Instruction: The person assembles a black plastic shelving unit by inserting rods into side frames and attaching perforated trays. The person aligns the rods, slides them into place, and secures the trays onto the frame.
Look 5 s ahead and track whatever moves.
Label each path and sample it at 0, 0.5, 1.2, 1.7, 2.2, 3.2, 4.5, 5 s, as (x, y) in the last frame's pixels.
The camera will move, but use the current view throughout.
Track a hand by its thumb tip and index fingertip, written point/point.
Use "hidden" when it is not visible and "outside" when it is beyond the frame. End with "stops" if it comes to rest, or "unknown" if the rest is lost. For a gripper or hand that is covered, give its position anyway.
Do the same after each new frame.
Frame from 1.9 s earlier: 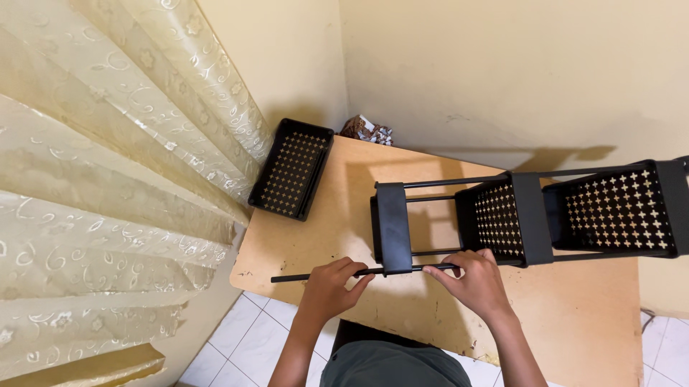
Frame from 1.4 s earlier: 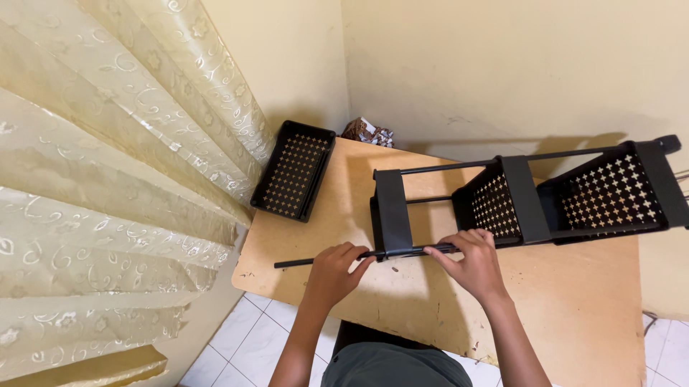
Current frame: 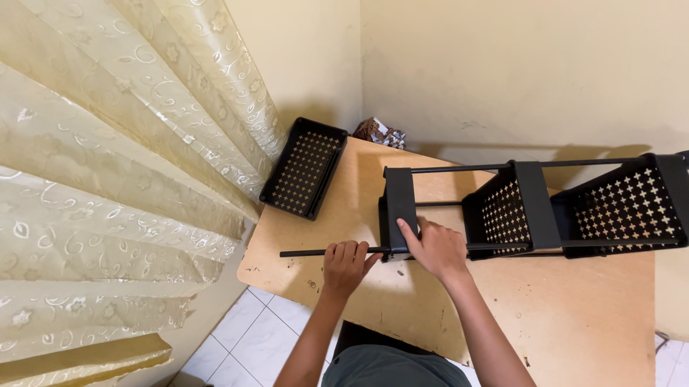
left hand: (381, 251)/(361, 248) (377, 253)/(352, 261) (379, 248)/(356, 249) (373, 254)/(354, 251) (369, 236)/(346, 259) (352, 251)/(335, 249) (341, 238)/(325, 263) (354, 242)/(348, 251)
right hand: (401, 223)/(417, 224) (398, 224)/(416, 241) (397, 223)/(417, 240) stops

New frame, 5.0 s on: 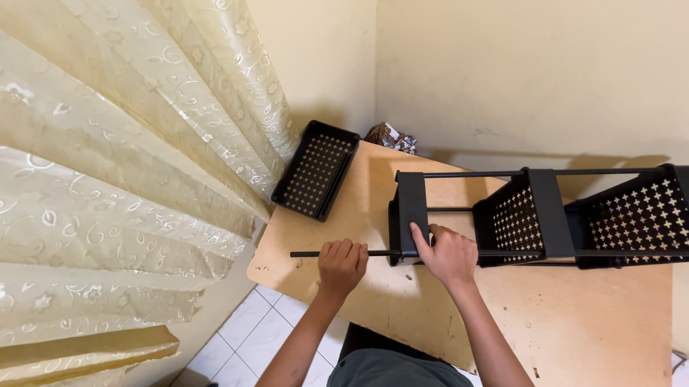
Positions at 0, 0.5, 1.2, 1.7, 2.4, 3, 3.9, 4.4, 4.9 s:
left hand: (364, 243)/(358, 252) (358, 238)/(349, 261) (362, 244)/(344, 260) (366, 240)/(359, 251) (364, 239)/(351, 261) (369, 238)/(353, 258) (375, 241)/(363, 251) (373, 245)/(357, 256) (372, 240)/(358, 257)

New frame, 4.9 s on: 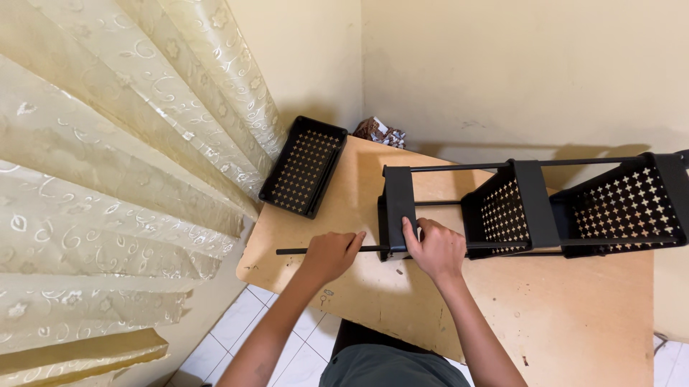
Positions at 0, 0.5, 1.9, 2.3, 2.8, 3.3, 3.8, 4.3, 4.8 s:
left hand: (361, 236)/(347, 254) (360, 251)/(342, 248) (354, 240)/(348, 251) (357, 239)/(346, 253) (359, 235)/(345, 255) (362, 233)/(343, 257) (349, 249)/(335, 249) (343, 239)/(326, 264) (352, 243)/(329, 256)

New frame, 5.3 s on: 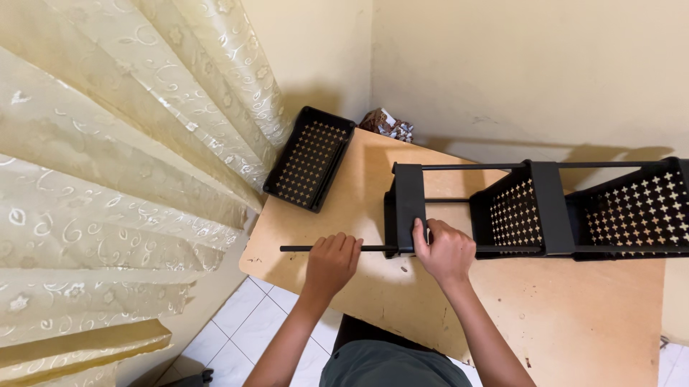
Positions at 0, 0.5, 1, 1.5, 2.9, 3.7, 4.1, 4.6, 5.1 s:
left hand: (359, 238)/(348, 250) (366, 236)/(352, 250) (364, 243)/(346, 250) (370, 237)/(355, 249) (373, 235)/(355, 253) (380, 253)/(366, 242) (374, 255)/(367, 241) (374, 245)/(370, 265) (361, 252)/(352, 251)

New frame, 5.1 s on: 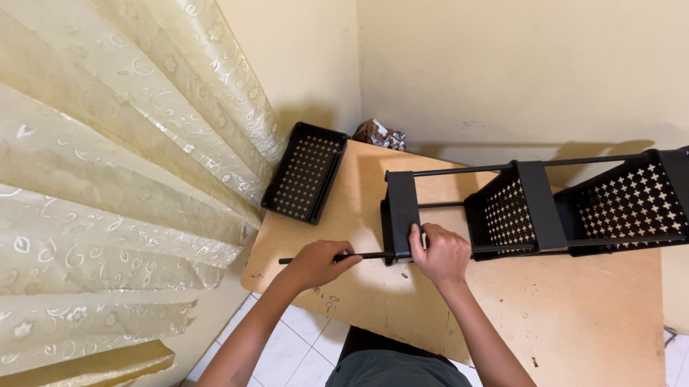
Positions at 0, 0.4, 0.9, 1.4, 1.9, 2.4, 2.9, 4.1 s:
black rod: (334, 258) (332, 257) (331, 265) (333, 274) (332, 268) (329, 274) (334, 273) (329, 268)
black plastic shelving unit: (538, 207) (536, 209) (530, 215) (519, 218) stops
left hand: (358, 259)/(350, 259) (328, 262)/(315, 258) (323, 271)/(311, 265) (321, 274)/(306, 290) (321, 267)/(321, 265) (320, 282)/(321, 265) (325, 282)/(329, 272) (333, 274)/(347, 256)
right hand: (415, 225)/(424, 236) (418, 225)/(425, 236) (409, 221)/(420, 224) (405, 217)/(414, 220) stops

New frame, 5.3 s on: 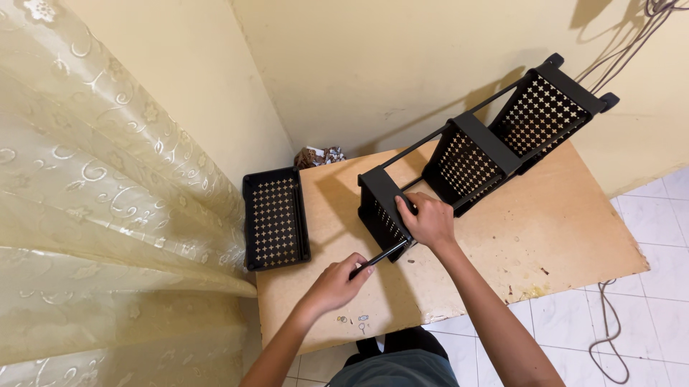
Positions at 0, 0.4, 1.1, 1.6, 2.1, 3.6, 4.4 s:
left hand: (370, 270)/(365, 269) (373, 272)/(360, 260) (369, 266)/(378, 289) (379, 279)/(368, 262) (377, 273)/(365, 259) (374, 265)/(365, 269) (361, 282)/(358, 281)

